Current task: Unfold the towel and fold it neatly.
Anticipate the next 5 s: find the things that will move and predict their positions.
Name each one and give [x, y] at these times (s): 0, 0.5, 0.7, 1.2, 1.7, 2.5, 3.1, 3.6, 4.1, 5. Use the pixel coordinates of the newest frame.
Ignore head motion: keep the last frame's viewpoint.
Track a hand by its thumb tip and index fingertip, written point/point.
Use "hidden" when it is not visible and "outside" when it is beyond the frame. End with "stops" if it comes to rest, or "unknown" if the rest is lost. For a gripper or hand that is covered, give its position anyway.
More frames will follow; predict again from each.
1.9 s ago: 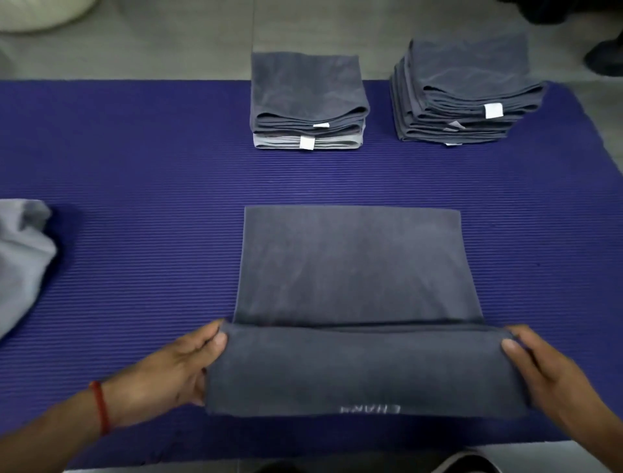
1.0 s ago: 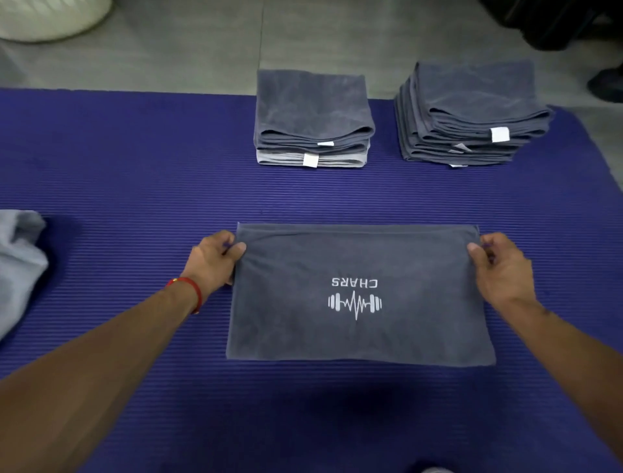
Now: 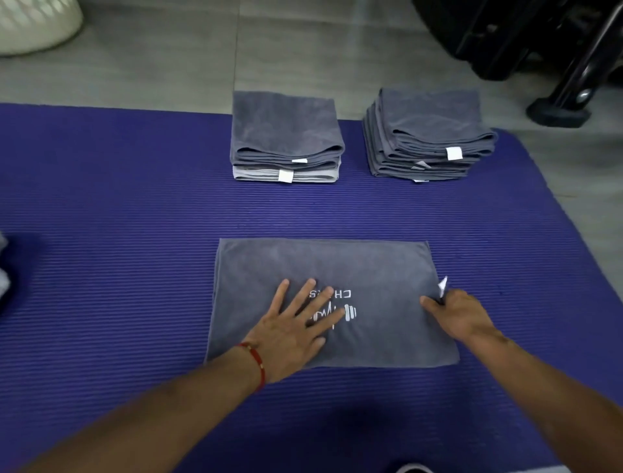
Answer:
dark gray towel with white logo: [329, 302] [328, 303] [322, 302] [270, 303] [273, 304] [271, 304] [307, 304] [311, 280] [287, 108] [285, 121]
light gray towel with white logo: [3, 273] [3, 273] [3, 273] [3, 273] [3, 273] [3, 273] [3, 273] [3, 273] [3, 273] outside
left hand: [322, 337]/[339, 304] [321, 365]/[344, 332] [333, 339]/[348, 300] [227, 290]/[221, 273] [224, 292]/[217, 257] [263, 268]/[266, 235] [267, 301]/[268, 302] [257, 253]/[263, 265] [238, 113]/[232, 124] outside
right hand: [421, 297]/[440, 312] [426, 287]/[423, 293] [395, 278]/[400, 277] [286, 323]/[274, 292] [312, 316]/[315, 281] [301, 347]/[318, 342] [352, 307]/[354, 309] [366, 270]/[357, 272] [336, 123]/[338, 129] [213, 355]/[201, 351]

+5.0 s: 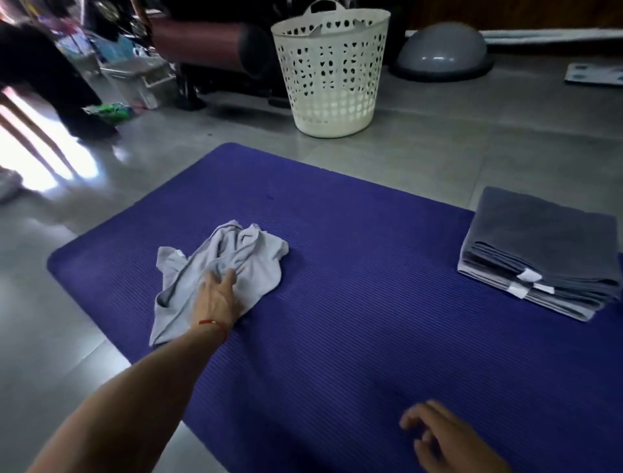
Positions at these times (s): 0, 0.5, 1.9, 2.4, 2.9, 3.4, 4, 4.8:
light gray towel with white logo: [219, 273] [237, 276] [342, 361] [387, 380] [427, 382] [400, 378] [427, 466] outside
left hand: [237, 304]/[233, 284] [305, 301]/[303, 304] [398, 379]/[419, 334] [456, 352]/[426, 354] [446, 359]/[454, 326] [501, 447]/[476, 450] outside/[520, 462] [589, 431]/[581, 398]
right hand: [406, 435]/[398, 423] [423, 451]/[418, 446] [450, 397]/[438, 381] [454, 387]/[467, 343] [500, 333]/[490, 346] [490, 398]/[459, 435] outside outside

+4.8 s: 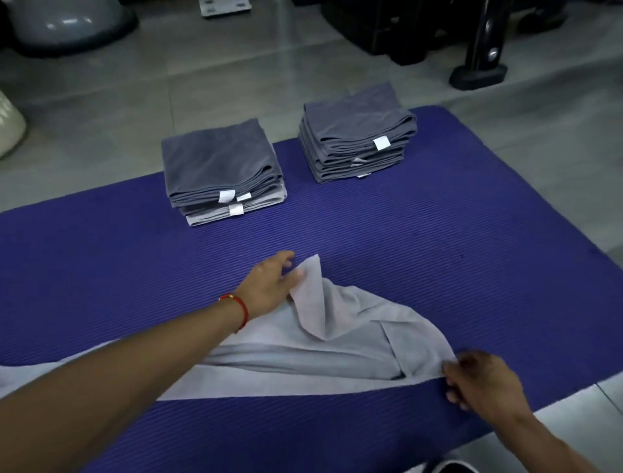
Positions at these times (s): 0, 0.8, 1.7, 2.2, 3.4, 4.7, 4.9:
light gray towel with white logo: [277, 351] [299, 264] [408, 298] [419, 280] [341, 326] [231, 332] [240, 348]
left hand: [300, 272]/[294, 254] [165, 64]/[171, 81] [437, 140]/[438, 144] [477, 174]/[472, 146] outside outside outside
right hand: [446, 365]/[449, 382] [542, 221]/[526, 212] [615, 312]/[618, 314] outside [229, 364]/[215, 336] [41, 273]/[40, 261] [90, 288]/[85, 280]

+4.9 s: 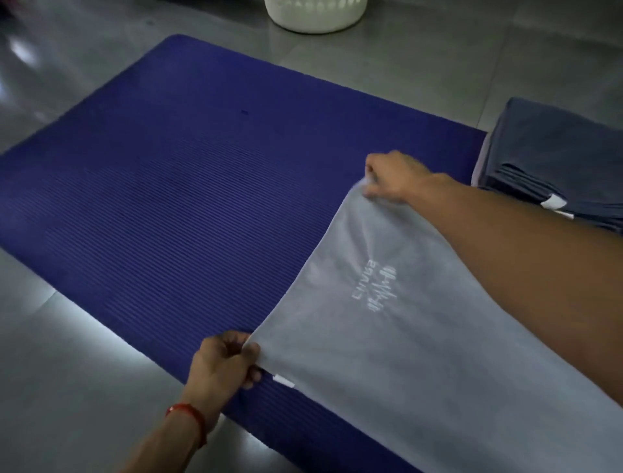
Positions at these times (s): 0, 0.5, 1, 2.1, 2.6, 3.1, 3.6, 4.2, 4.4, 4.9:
light gray towel with white logo: [448, 351] [429, 344] [480, 339] [522, 382] [538, 371] [567, 404] [519, 396] [486, 368] stops
left hand: [251, 344]/[259, 350] [236, 333]/[248, 340] [234, 335]/[230, 333] outside outside/[608, 465] outside outside outside outside [391, 310]/[412, 286]
right hand: [371, 194]/[372, 184] [376, 152]/[364, 152] [382, 318]/[373, 295] outside outside outside outside outside outside [420, 395]/[450, 358]

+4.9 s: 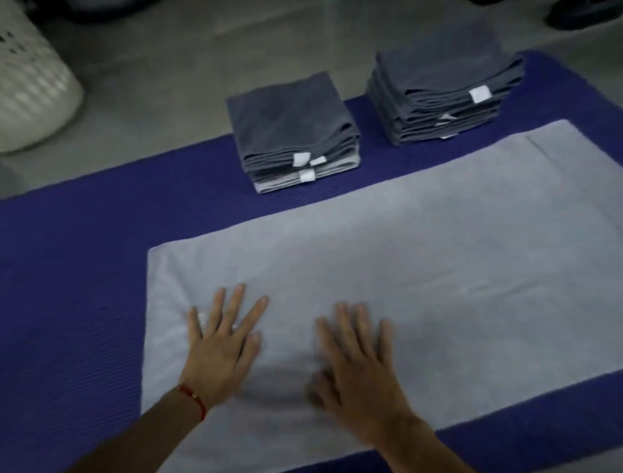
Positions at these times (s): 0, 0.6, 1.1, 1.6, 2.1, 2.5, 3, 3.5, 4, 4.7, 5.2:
light gray towel with white logo: [389, 288] [360, 308] [365, 307] [404, 273] [466, 284] [426, 266] [443, 270] [436, 265] [447, 265] [432, 150] [319, 111]
left hand: [256, 333]/[259, 298] [163, 274]/[170, 260] [148, 272]/[156, 256] [172, 220]/[175, 216] [420, 97]/[430, 94] [573, 60]/[579, 58] [565, 117]/[559, 122] [577, 109]/[579, 111] [595, 63]/[608, 55] outside outside
right hand: [319, 379]/[325, 327] outside outside [363, 316]/[375, 303] outside outside outside outside outside outside outside

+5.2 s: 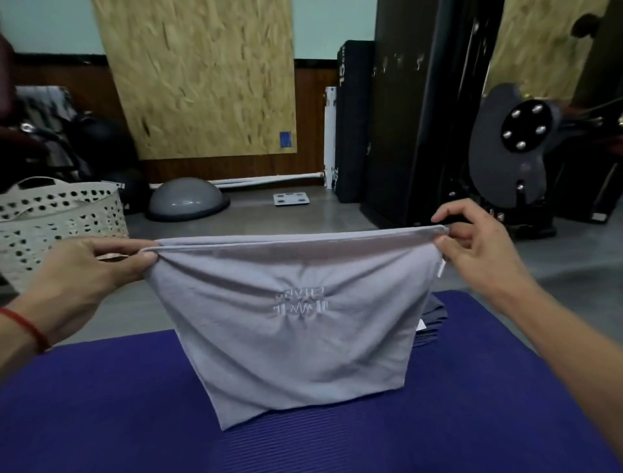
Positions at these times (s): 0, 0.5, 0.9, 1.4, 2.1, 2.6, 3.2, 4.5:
light gray towel with white logo: [302, 322] [263, 352] [270, 340] [286, 374] outside outside outside outside
left hand: [155, 256]/[158, 242] [106, 268]/[108, 254] [116, 272]/[115, 245] [145, 377]/[155, 375] outside [218, 422]/[210, 438] [206, 411]/[202, 412] outside
right hand: [437, 241]/[433, 227] [385, 256]/[381, 252] [392, 248]/[384, 228] [414, 326]/[403, 319] outside [367, 394]/[377, 406] [373, 378]/[373, 382] outside

